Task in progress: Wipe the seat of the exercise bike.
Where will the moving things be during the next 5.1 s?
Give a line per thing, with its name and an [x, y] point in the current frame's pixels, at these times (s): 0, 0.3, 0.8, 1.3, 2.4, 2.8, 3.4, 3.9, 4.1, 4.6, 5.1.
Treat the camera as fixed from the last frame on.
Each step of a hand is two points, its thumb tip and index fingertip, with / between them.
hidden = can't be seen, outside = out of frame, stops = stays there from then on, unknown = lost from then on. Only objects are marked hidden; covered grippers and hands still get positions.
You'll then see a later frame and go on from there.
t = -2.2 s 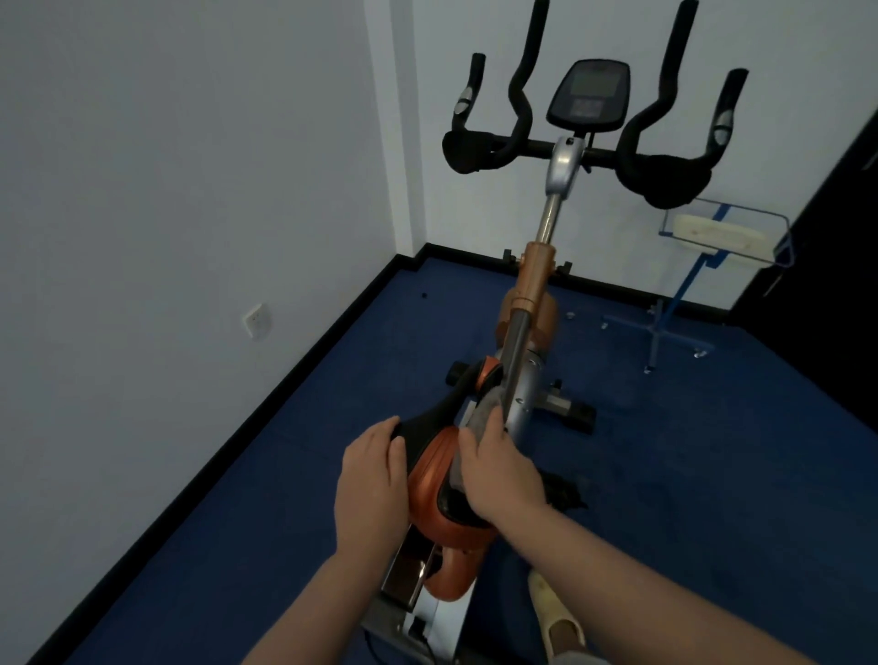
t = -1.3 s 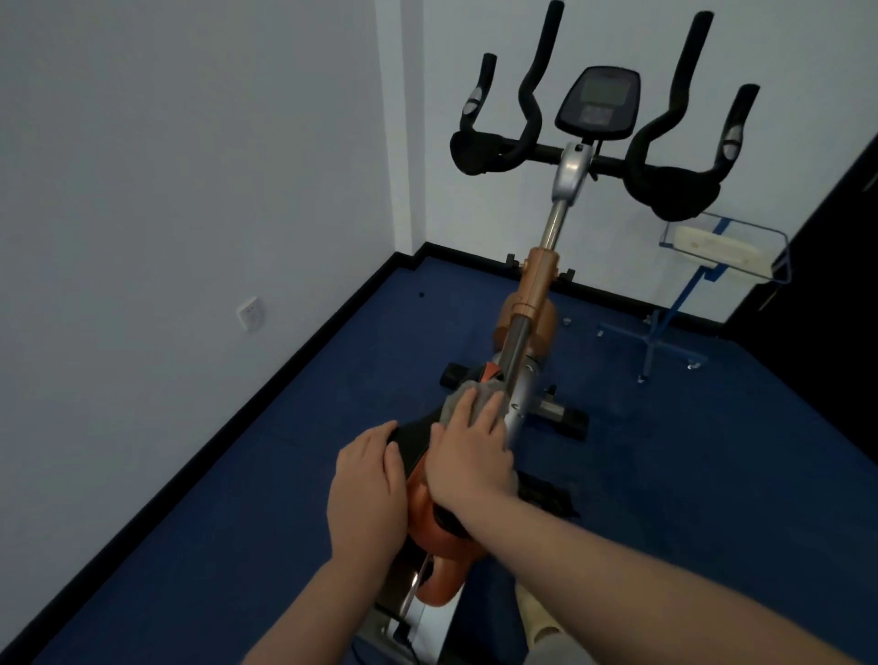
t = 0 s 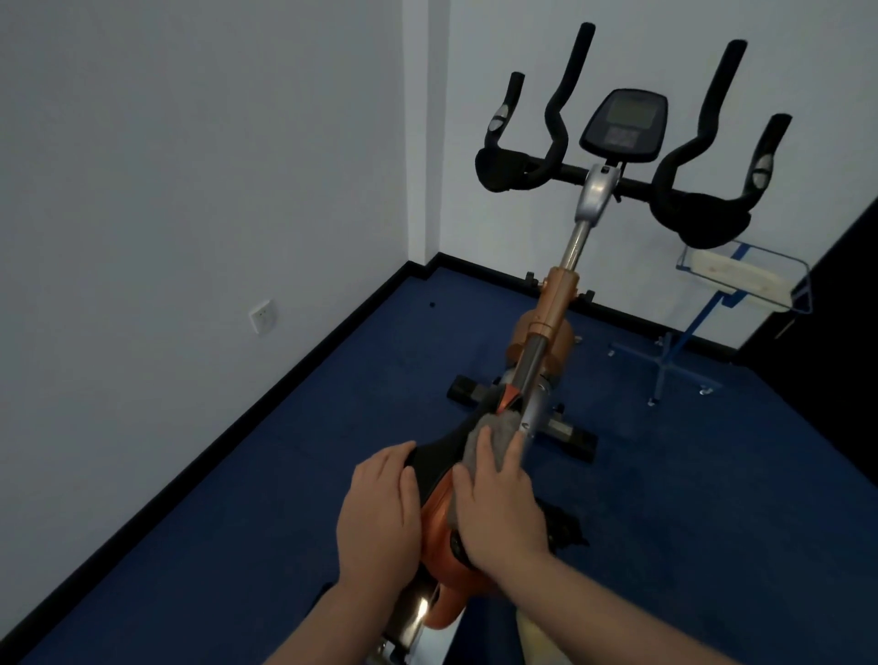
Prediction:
gray cloth: [490, 441] [487, 441] [490, 436] [481, 399] [415, 504] [427, 468] [461, 445] [478, 478] [482, 473] [482, 476] [487, 484]
left hand: [404, 467]/[414, 444] [404, 465]/[413, 441] [407, 435]/[415, 443] [386, 445]/[399, 443] [488, 537]/[404, 553] [499, 526]/[378, 510] [390, 456]/[391, 432] [411, 422]/[427, 445] [409, 433]/[424, 457] [414, 433]/[429, 447] [430, 435]/[434, 442]
right hand: [455, 462]/[486, 418] [457, 452]/[486, 412] [475, 438]/[519, 408] [481, 372]/[476, 398] [440, 510]/[397, 535] [405, 503]/[358, 495] [412, 461]/[419, 411] [471, 488]/[494, 445] [472, 474]/[510, 443] [470, 476]/[513, 447] [472, 496]/[512, 462]

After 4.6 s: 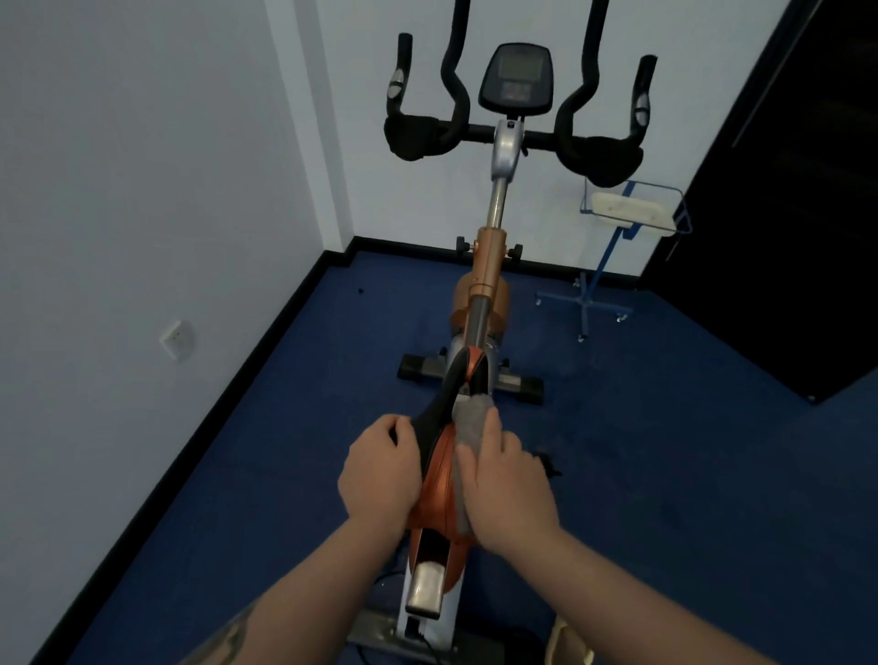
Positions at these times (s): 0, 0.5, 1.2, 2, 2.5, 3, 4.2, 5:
gray cloth: [471, 436] [479, 441] [470, 406] [455, 398] [457, 395] [463, 397] [407, 486] [439, 410]
left hand: [396, 414]/[413, 423] [412, 412]/[416, 418] [413, 414]/[414, 419] [395, 415]/[408, 423] [356, 441]/[380, 443] [386, 452]/[372, 451] [488, 482]/[416, 511] [510, 484]/[413, 508]
right hand: [462, 439]/[492, 402] [469, 456]/[495, 415] [468, 390]/[487, 396] [438, 398]/[428, 408] [411, 408]/[419, 427] [443, 397]/[422, 416] [370, 515]/[392, 537] [397, 434]/[379, 438]

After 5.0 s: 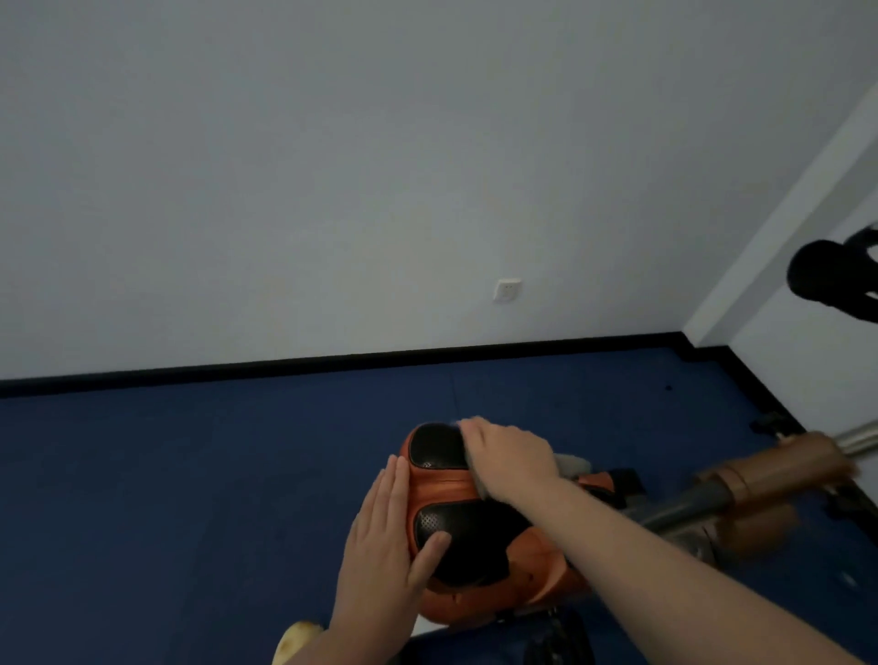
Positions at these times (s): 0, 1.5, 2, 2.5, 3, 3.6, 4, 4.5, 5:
gray cloth: [514, 466] [500, 471] [466, 516] [475, 521] [472, 522] [500, 520] [500, 512] [509, 492] [497, 493]
left hand: [444, 535]/[398, 456] [465, 414]/[478, 442] [470, 421]/[479, 443] [475, 430]/[487, 437] [476, 430]/[486, 437] [476, 431]/[487, 440] [475, 430]/[486, 440] [473, 428]/[484, 440] [474, 438]/[487, 436]
right hand: [468, 433]/[463, 425] [455, 474]/[503, 459] [443, 513]/[511, 512] [459, 513]/[521, 524] [494, 493]/[526, 530] [530, 500]/[540, 529] [512, 485]/[551, 522] [493, 468]/[548, 471] [479, 476]/[522, 467]

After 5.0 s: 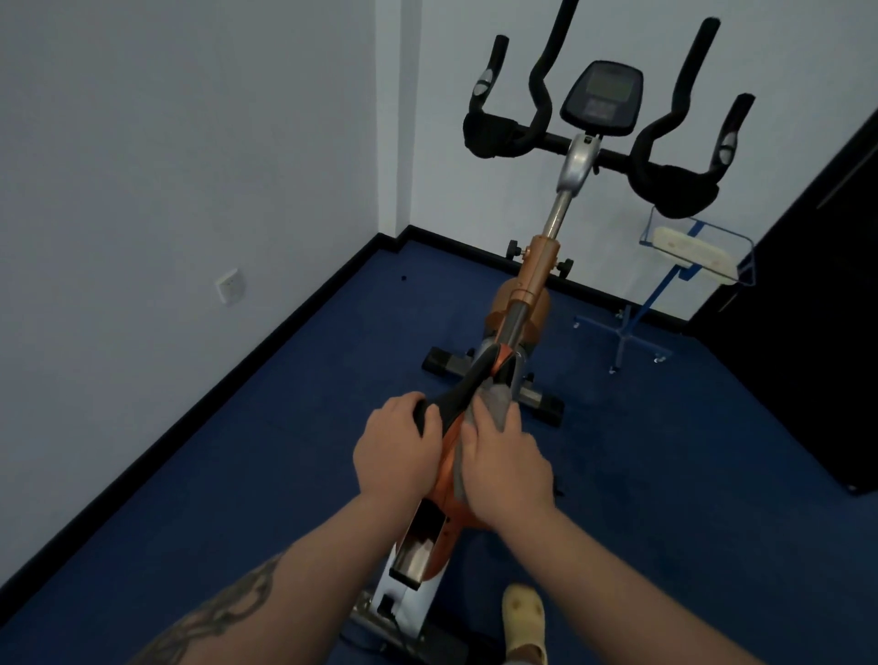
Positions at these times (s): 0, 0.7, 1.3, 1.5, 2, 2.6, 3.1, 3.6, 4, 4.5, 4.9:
gray cloth: [484, 418] [485, 419] [485, 420] [486, 421] [485, 413] [485, 396] [482, 416] [489, 474] [486, 444] [486, 375] [479, 387]
left hand: [431, 402]/[425, 395] [433, 402]/[430, 391] [434, 403]/[432, 391] [434, 402]/[430, 389] [435, 402]/[431, 388] [435, 402]/[431, 391] [433, 403]/[431, 393] [434, 401]/[431, 390] [432, 403]/[430, 390] [424, 402]/[425, 390] [391, 410]/[393, 405]
right hand: [467, 421]/[476, 387] [469, 414]/[477, 387] [473, 418]/[474, 401] [474, 419]/[477, 392] [473, 405]/[487, 371] [482, 389]/[506, 351] [471, 413]/[487, 380] [488, 451]/[515, 429] [470, 434]/[511, 404] [491, 348]/[511, 352] [439, 389]/[434, 396]

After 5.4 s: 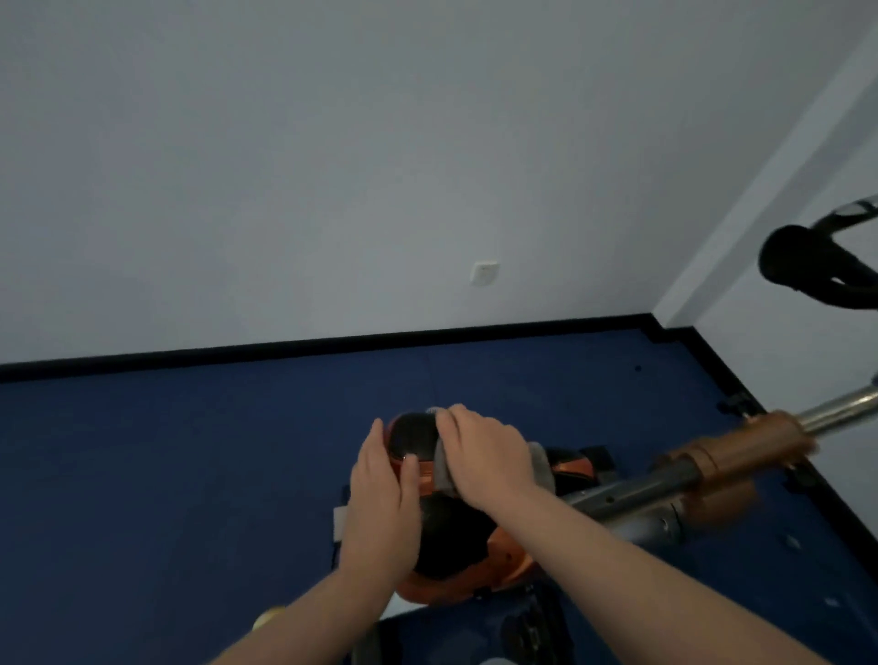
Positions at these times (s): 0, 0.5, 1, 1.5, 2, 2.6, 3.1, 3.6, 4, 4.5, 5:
gray cloth: [491, 462] [418, 462] [412, 455] [428, 454] [464, 446] [460, 452] [470, 450] [540, 451] [543, 460] [470, 484] [434, 505]
left hand: [409, 450]/[379, 413] [416, 492]/[368, 442] [409, 505]/[388, 468] [406, 509]/[391, 471] [407, 516]/[379, 453] [384, 465]/[388, 433] [408, 435]/[419, 406] [465, 417]/[482, 403] [461, 409]/[458, 436] [463, 420]/[470, 436] [464, 413]/[450, 443]
right hand: [440, 424]/[440, 412] [389, 441]/[364, 444] [389, 448]/[368, 465] [394, 418]/[367, 435] [442, 411]/[426, 400] [409, 413]/[404, 398] [439, 433]/[443, 412] [502, 447]/[559, 446] [512, 455]/[564, 454] [418, 477]/[476, 458] [386, 497]/[446, 475]

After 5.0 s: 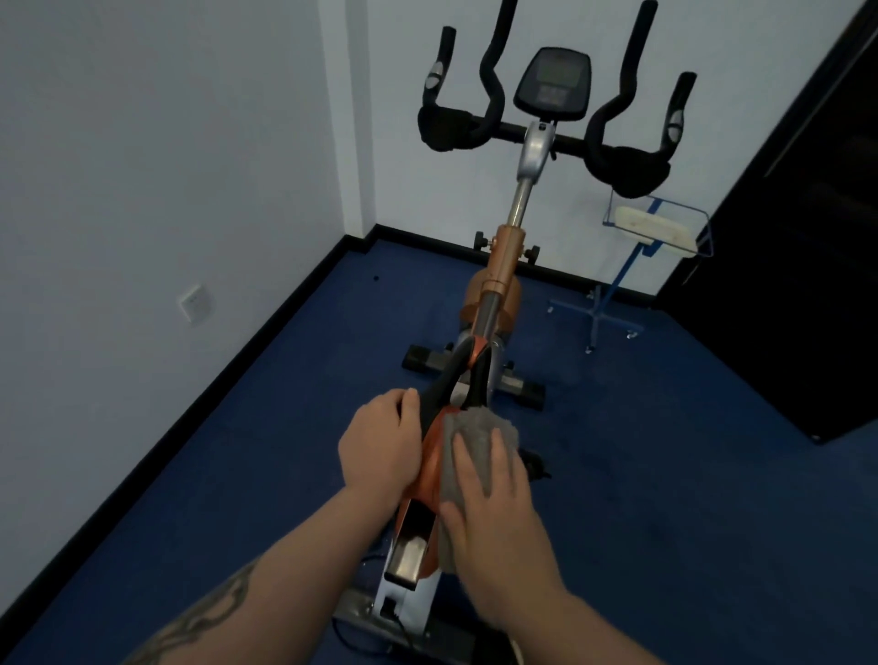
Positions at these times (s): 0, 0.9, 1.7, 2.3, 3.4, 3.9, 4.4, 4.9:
gray cloth: [475, 452] [466, 432] [466, 433] [461, 411] [465, 396] [458, 359] [445, 394] [449, 398]
left hand: [406, 388]/[417, 419] [405, 388]/[414, 417] [409, 396]/[412, 393] [410, 396]/[415, 394] [410, 398]/[411, 392] [394, 400]/[406, 396] [354, 422]/[369, 417] [354, 439]/[352, 428]
right hand: [438, 495]/[462, 427] [431, 453]/[450, 402] [433, 463]/[448, 410] [442, 414]/[456, 382] [465, 379]/[483, 394] [438, 344]/[442, 358] [424, 411]/[410, 405] [397, 405]/[385, 405]

